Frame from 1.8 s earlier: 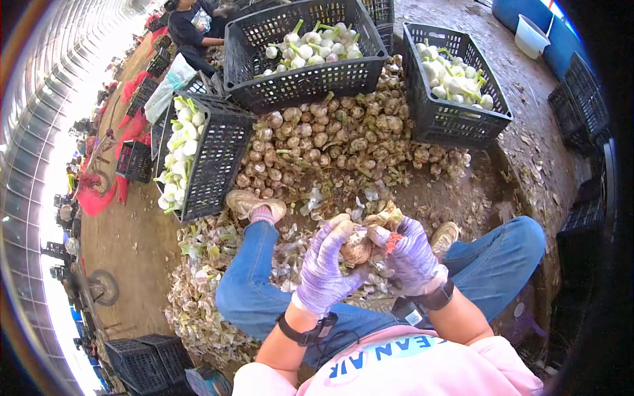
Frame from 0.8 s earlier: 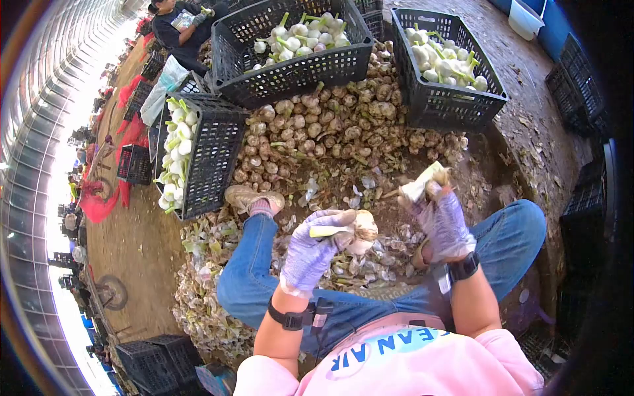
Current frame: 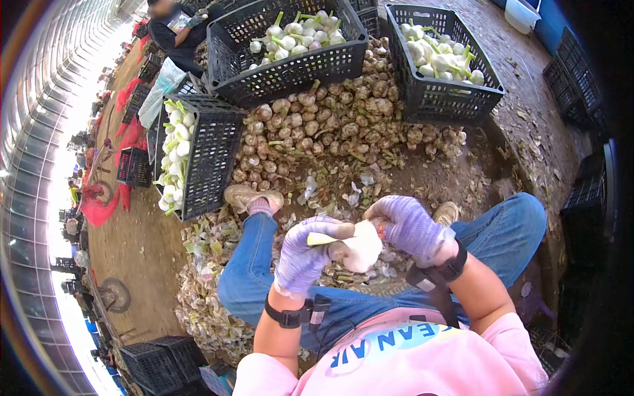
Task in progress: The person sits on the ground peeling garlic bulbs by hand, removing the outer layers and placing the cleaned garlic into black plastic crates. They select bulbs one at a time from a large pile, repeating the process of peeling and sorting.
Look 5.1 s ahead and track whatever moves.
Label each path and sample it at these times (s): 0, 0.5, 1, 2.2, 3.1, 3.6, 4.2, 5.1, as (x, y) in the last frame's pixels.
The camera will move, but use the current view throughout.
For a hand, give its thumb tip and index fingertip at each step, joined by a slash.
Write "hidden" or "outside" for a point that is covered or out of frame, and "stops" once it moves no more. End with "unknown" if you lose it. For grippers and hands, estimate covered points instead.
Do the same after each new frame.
garlic bulb with stalk: (361, 246) (330, 205) (351, 196) hidden hidden hidden hidden hidden
garlic bulb with stalk: hidden hidden hidden (377, 159) (367, 220) (370, 212) (374, 214) (369, 232)
left hand: (352, 253)/(347, 229) (302, 204)/(316, 195) (326, 190)/(332, 181) (389, 171)/(367, 141) (374, 241)/(364, 200) (359, 205)/(362, 192) (392, 237)/(357, 190) (361, 224)/(364, 204)
right hand: (374, 232)/(371, 225) (427, 165)/(415, 145) (422, 164)/(415, 163) (395, 179)/(392, 168) (390, 224)/(381, 213) (398, 208)/(391, 201) (399, 220)/(395, 199) (398, 229)/(390, 217)

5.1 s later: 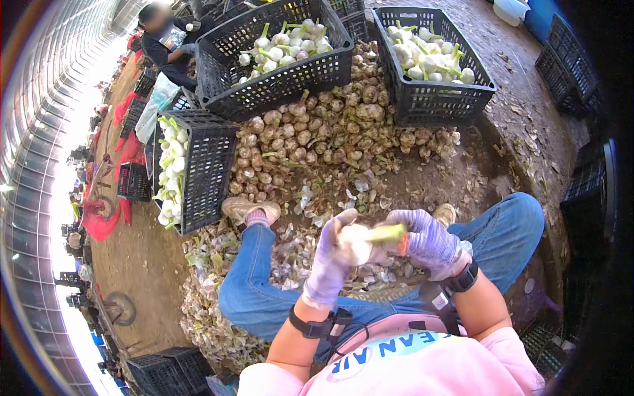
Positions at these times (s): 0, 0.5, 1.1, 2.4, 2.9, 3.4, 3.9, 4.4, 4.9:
garlic bulb with stalk: (356, 244) (360, 229) (364, 232) hidden hidden hidden hidden hidden hidden
small garlic bulb with stalk: hidden hidden hidden (352, 111) (374, 126) (376, 216) (371, 239) (375, 237) (374, 234)
left hand: (346, 237)/(351, 216) (339, 228)/(355, 209) (373, 248)/(365, 215) (358, 112)/(351, 101) (385, 130)/(371, 119) (386, 235)/(374, 203) (390, 270)/(364, 220) (381, 264)/(358, 215) (382, 260)/(361, 214)
right hand: (384, 240)/(377, 227) (420, 219)/(380, 214) (380, 237)/(379, 219) (393, 200)/(388, 190) (408, 177)/(407, 168) (395, 204)/(388, 192) (393, 233)/(382, 220) (400, 235)/(391, 219) (394, 236)/(384, 219)

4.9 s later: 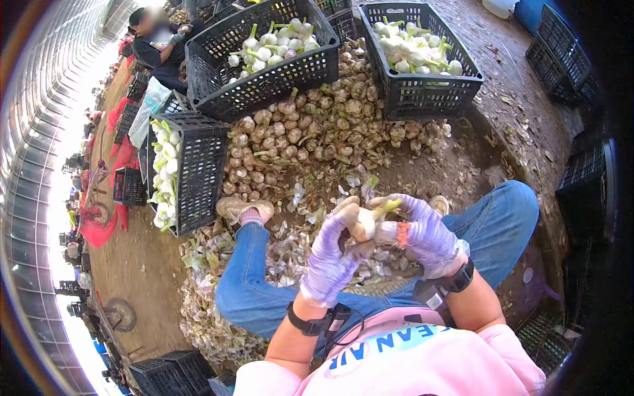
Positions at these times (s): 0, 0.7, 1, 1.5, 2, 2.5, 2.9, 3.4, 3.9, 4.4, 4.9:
small garlic bulb with stalk: (362, 224) (353, 219) (351, 223) (354, 221) (303, 141) hidden hidden hidden hidden hidden hidden
garlic bulb with thick green stalk: (286, 107) (286, 107) (286, 107) (286, 107) (286, 107) (286, 107) (294, 107) (358, 172) (355, 218) (371, 234) (350, 221)
left hand: (370, 249)/(348, 204) (326, 215)/(340, 195) (345, 234)/(348, 202) (347, 228)/(342, 207) (285, 141)/(294, 133) (292, 126)/(285, 123) (303, 110)/(282, 104) (376, 196)/(354, 149) (378, 242)/(352, 195) (355, 218)/(357, 203) (343, 221)/(357, 194)
right hand: (381, 224)/(371, 209) (394, 218)/(371, 209) (414, 197)/(382, 201) (388, 221)/(384, 187) (376, 216)/(363, 211) (378, 199)/(375, 190) (377, 196)/(376, 190) (379, 172)/(374, 165) (376, 211)/(367, 200) (408, 213)/(371, 207) (406, 198)/(377, 198)

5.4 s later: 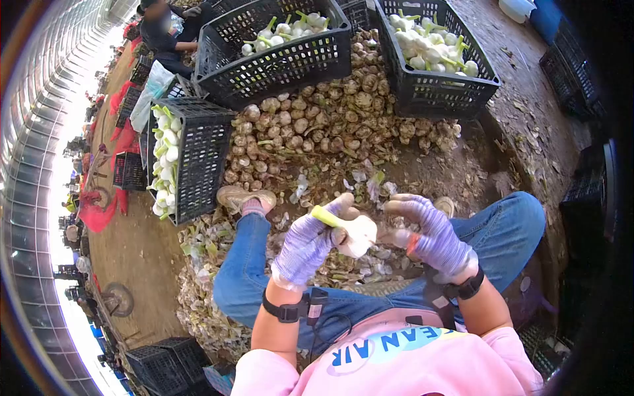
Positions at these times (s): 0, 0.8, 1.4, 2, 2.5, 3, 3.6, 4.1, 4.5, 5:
garlic bulb with thick green stalk: (357, 236) (344, 213) (344, 161) hidden hidden hidden hidden hidden hidden hidden
pinkish garlic bulb with stalk: hidden hidden hidden (366, 78) (377, 144) (358, 234) (374, 240) (356, 239) (365, 236) (364, 239)
left hand: (348, 233)/(345, 200) (319, 208)/(335, 200) (309, 161)/(323, 154) (378, 84)/(369, 70) (388, 149)/(372, 136) (360, 230)/(357, 214) (391, 265)/(372, 206) (327, 206)/(367, 217) (369, 242)/(368, 211) (378, 257)/(361, 214)
right hand: (397, 234)/(392, 208) (427, 189)/(417, 179) (399, 190)/(402, 189) (399, 176)/(399, 171) (411, 167)/(406, 159) (375, 220)/(367, 207) (388, 222)/(380, 214) (386, 246)/(380, 231) (413, 219)/(389, 219) (380, 243)/(379, 220)

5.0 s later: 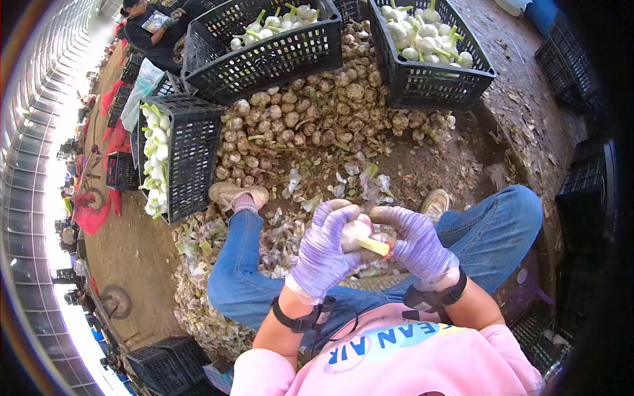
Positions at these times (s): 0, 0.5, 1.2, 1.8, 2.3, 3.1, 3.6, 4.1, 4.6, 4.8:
pinkish garlic bulb with stalk: (357, 236) (361, 221) (349, 208) (346, 179) hidden hidden hidden hidden hidden hidden
garlic bulb with green stalk: hidden hidden hidden hidden hidden hidden (354, 142) (366, 216) stops
left hand: (372, 255)/(353, 210) (360, 235)/(358, 214) (326, 210)/(340, 201) (328, 174)/(338, 169) (361, 91)/(352, 79) (359, 99)/(364, 82) (365, 148)/(352, 134) (367, 233)/(364, 192) (337, 199)/(362, 192) (350, 197)/(357, 185)
right hand: (374, 240)/(373, 216) (383, 228)/(382, 217) (366, 228)/(369, 205) (411, 182)/(407, 181) (394, 172)/(393, 169) (387, 176)/(387, 169) (392, 176)/(389, 167) (379, 199)/(374, 196) (388, 215)/(379, 200) (424, 197)/(386, 191)

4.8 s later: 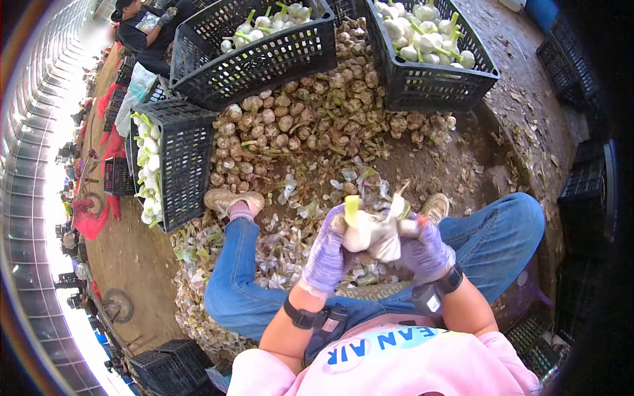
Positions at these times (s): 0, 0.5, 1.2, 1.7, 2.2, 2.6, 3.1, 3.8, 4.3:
garlic bulb with green stalk: (359, 232) (359, 225) (350, 239) (363, 219) (406, 40) hidden hidden hidden hidden
small garlic bulb with stalk: hidden hidden hidden hidden hidden hidden (373, 159) (362, 234) (358, 233)
left hand: (342, 218)/(351, 201) (357, 239)/(349, 210) (320, 230)/(329, 214) (340, 215)/(349, 210) (341, 79)/(343, 60) (364, 118)/(363, 103) (384, 166)/(368, 145) (375, 254)/(356, 218) (339, 213)/(365, 222)
right hand: (421, 220)/(381, 210) (407, 201)/(400, 190) (380, 245)/(373, 238) (373, 240)/(376, 219) (387, 199)/(391, 201) (393, 184)/(391, 180) (388, 191)/(384, 178) (385, 229)/(374, 220) (381, 240)/(376, 229)

